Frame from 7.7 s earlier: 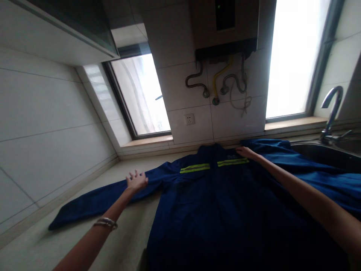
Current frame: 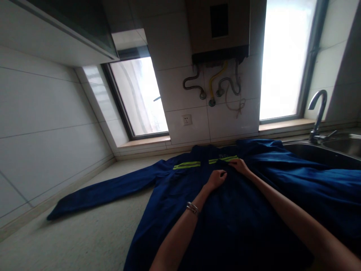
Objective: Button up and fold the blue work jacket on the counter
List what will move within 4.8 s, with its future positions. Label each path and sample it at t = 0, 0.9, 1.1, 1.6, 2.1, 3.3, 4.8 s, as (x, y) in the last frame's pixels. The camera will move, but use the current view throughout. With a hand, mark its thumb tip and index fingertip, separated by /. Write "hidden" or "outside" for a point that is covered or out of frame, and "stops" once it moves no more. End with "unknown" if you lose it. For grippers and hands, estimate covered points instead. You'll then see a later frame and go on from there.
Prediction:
left hand: (227, 174)/(228, 173) (224, 163)/(226, 162) (225, 164)/(227, 161) (223, 162)/(226, 162) (223, 160)/(226, 160) (225, 163)/(226, 161) (226, 167)/(229, 164)
right hand: (230, 164)/(227, 163) (229, 156)/(227, 155) (229, 155)/(228, 155) (229, 157)/(226, 157) (229, 161)/(227, 156) (230, 162)/(228, 160) (233, 165)/(228, 166)

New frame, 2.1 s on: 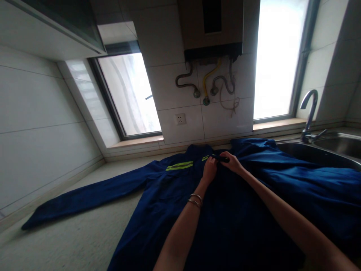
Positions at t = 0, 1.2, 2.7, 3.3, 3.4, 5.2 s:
left hand: (216, 161)/(219, 161) (218, 164)/(219, 162) (219, 168)/(222, 165) (219, 167)/(221, 167) (220, 168)/(222, 167) (210, 168)/(202, 162)
right hand: (222, 162)/(220, 156) (223, 163)/(221, 161) (226, 166)/(221, 167) (227, 167)/(221, 168) (227, 167)/(221, 168) (215, 157)/(218, 153)

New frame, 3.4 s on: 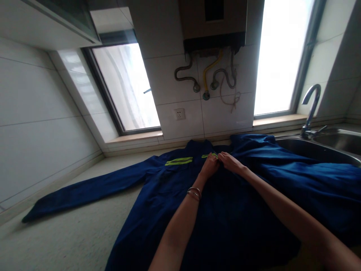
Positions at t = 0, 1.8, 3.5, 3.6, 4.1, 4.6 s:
left hand: (219, 163)/(221, 162) (209, 163)/(201, 158) unknown
right hand: (226, 163)/(220, 163) (214, 152)/(217, 149) (216, 155)/(219, 153) unknown

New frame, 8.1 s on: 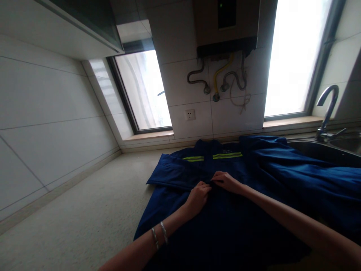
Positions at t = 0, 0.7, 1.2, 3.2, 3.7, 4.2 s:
left hand: (207, 192)/(215, 191) (208, 188)/(210, 185) (209, 186)/(210, 184) unknown
right hand: (214, 182)/(211, 183) (219, 189)/(212, 186) (216, 186)/(213, 183) (218, 176)/(216, 170) stops

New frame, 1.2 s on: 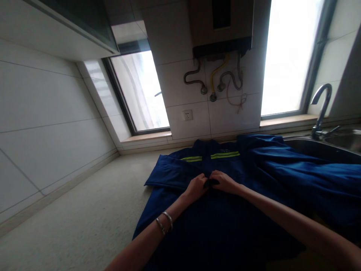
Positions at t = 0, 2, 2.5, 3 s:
right hand: (213, 186)/(210, 183) (215, 175)/(214, 170) stops

